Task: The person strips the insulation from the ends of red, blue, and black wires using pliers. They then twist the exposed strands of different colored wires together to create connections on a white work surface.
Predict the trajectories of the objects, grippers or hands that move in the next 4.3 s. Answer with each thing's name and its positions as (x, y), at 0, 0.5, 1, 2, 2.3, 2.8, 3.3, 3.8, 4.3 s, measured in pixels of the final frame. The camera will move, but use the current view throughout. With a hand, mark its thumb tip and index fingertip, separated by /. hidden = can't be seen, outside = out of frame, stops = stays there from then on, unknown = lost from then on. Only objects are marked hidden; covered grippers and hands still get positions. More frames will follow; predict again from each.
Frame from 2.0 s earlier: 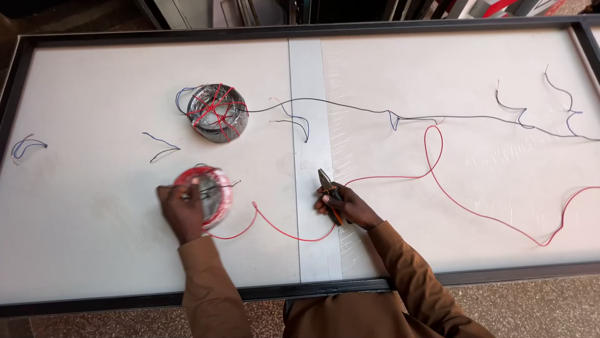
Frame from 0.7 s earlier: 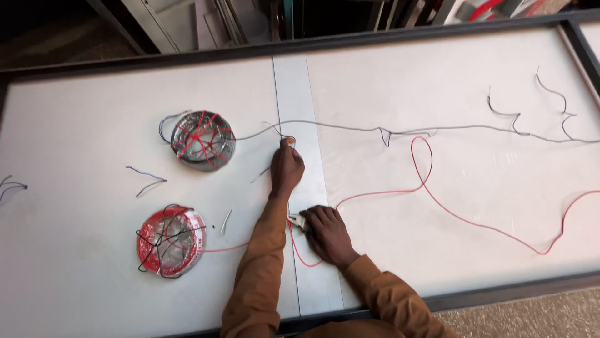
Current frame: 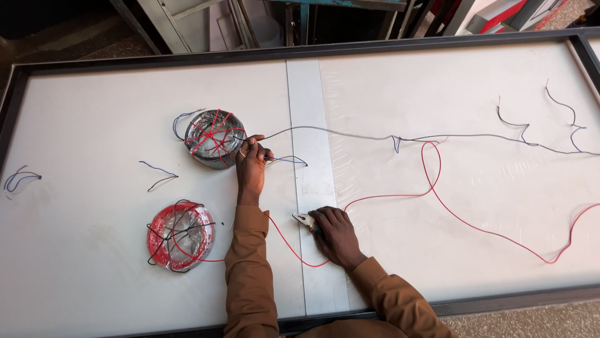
pliers with black and orange handles: (313, 226) (313, 196) (271, 185) (264, 176) (264, 177) (265, 174) (269, 178) (275, 177) (278, 165)
long black wire: (361, 136) (351, 165) (351, 162) (348, 155) (349, 157) (352, 158) (356, 161) (354, 165) (357, 155)
left hand: (253, 138)/(262, 136) (246, 154)/(255, 157) (249, 153)/(258, 155) (249, 158)/(251, 158) (249, 158)/(250, 161) (252, 157)/(256, 159) (235, 163)/(240, 154) (235, 164)/(243, 166) (271, 163)/(271, 157)
right hand: (316, 234)/(309, 214) (309, 198)/(304, 188) (262, 192)/(262, 180) (260, 185)/(257, 180) (260, 186)/(257, 179) (258, 178)/(257, 175) (265, 192)/(262, 185) (271, 193)/(269, 180) (267, 175)/(269, 169)

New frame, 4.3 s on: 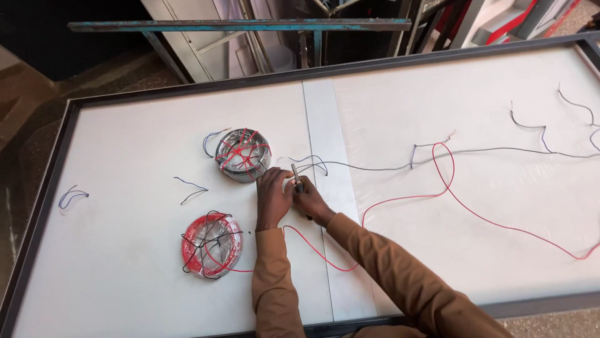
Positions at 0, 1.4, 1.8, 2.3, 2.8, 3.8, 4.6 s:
pliers with black and orange handles: (298, 183) (297, 222) stops
long black wire: (375, 169) (374, 162) (375, 168) (369, 145) (365, 148) (363, 167) (367, 170)
short blue and black lead wires: (311, 161) (316, 168) (308, 168) (300, 160) (288, 167) (285, 172) (290, 170)
left hand: (292, 181)/(292, 175) (291, 176)/(291, 179) (286, 182)/(291, 180) (290, 175)/(284, 174) (291, 175)/(277, 163) (284, 177)/(278, 173) (278, 179)/(283, 180)
right hand: (289, 193)/(290, 187) (314, 190)/(306, 186) (298, 184)/(293, 181) (292, 178)/(291, 175) (291, 163)/(290, 167) (282, 167)/(280, 167) (300, 168)/(296, 165)

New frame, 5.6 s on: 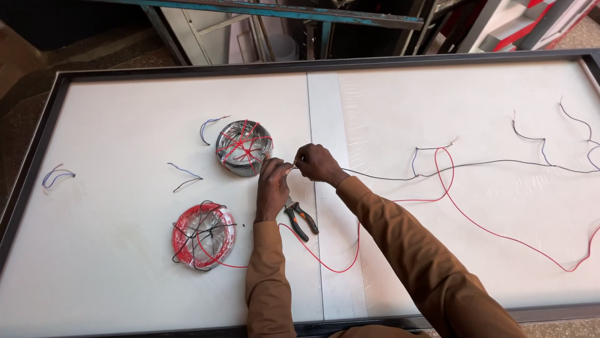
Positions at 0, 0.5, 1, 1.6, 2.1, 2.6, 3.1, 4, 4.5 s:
short blue and black lead wires: (295, 167) (296, 167) (297, 167) (295, 165) (296, 165) (296, 165) (310, 159) (294, 170) (297, 165)
right hand: (296, 161)/(298, 167) (292, 172)/(291, 177) (296, 171)/(294, 160) (297, 159)/(297, 163) (295, 172)/(292, 170) (295, 158)/(296, 159) (301, 169)/(295, 161) (296, 173)/(290, 164) (301, 179)/(298, 167)

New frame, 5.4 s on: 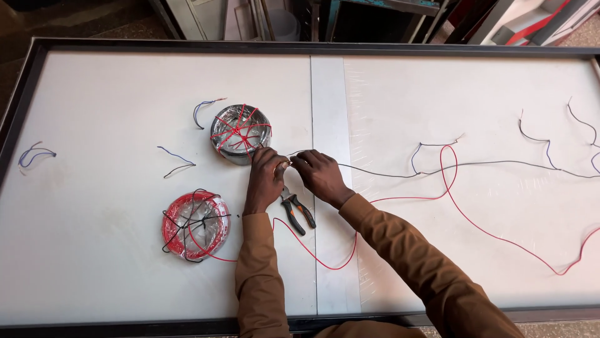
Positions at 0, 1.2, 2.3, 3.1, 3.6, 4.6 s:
pliers with black and orange handles: (294, 208) (294, 208) (294, 208) (292, 199) (322, 213) (596, 299)
left hand: (285, 162)/(287, 163) (286, 161)/(288, 162) (284, 160)/(287, 160) (280, 161)/(285, 148) (298, 164)/(306, 160) (565, 289)/(567, 294)
right hand: (295, 163)/(293, 161) (298, 154)/(299, 155) (292, 161)/(299, 164) (285, 214)/(289, 195) (316, 205)/(311, 195) (592, 299)/(589, 279)

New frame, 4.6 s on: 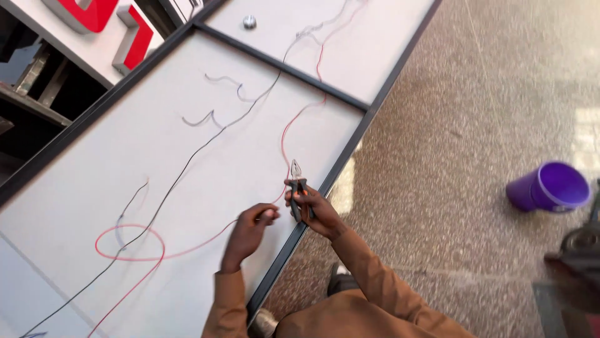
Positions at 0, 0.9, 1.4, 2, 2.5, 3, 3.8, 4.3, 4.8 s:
pliers with black and orange handles: (298, 191) (317, 98) (306, 81) (283, 71) (278, 63) (283, 61) (284, 54) (285, 72) (273, 86)
long red wire: (225, 228) (250, 199) (235, 191) (235, 201) (238, 174) (213, 142) (229, 166) (227, 170) (227, 172)
left hand: (271, 211)/(279, 210) (257, 108)/(263, 103) (229, 111)/(230, 110) (237, 149)/(246, 145) (262, 127)/(261, 119) (238, 90)/(235, 82) (258, 103)/(266, 104) (253, 106)/(258, 105) (251, 103)/(253, 103)
right hand: (293, 195)/(287, 181) (312, 110)/(308, 104) (301, 100)/(292, 101) (273, 98)/(267, 101) (275, 92)/(271, 90) (277, 89)/(273, 88) (274, 86)/(270, 86) (284, 114)/(276, 118) (271, 123)/(268, 125)

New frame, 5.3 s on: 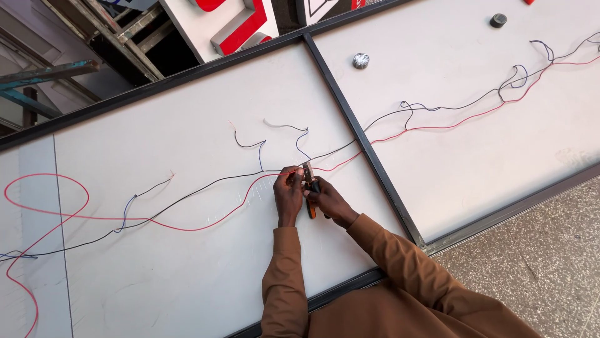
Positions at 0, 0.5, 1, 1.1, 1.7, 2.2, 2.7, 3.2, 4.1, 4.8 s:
pliers with black and orange handles: (311, 189) (311, 180) (304, 190) (306, 188) (348, 177) (341, 183) (334, 209) stops
long red wire: (242, 205) (243, 218) (222, 186) (224, 185) (247, 208) (257, 220) (248, 207) (234, 192) (261, 202) (262, 202)
left hand: (299, 170)/(302, 171) (296, 172)/(302, 171) (272, 168)/(282, 164) (274, 168)/(285, 165) (280, 182)/(287, 175) (315, 185)/(313, 189) (293, 172)/(294, 172) (287, 159)/(289, 161) (316, 177)/(316, 174) (322, 176)/(323, 174)
right hand: (304, 195)/(302, 186) (305, 185)/(303, 177) (300, 195)/(293, 187) (301, 191)/(297, 185) (317, 201)/(313, 187) (318, 201)/(312, 193) (304, 196)/(301, 176) (291, 167)/(284, 161) (339, 171)/(336, 169) (330, 179)/(327, 180)

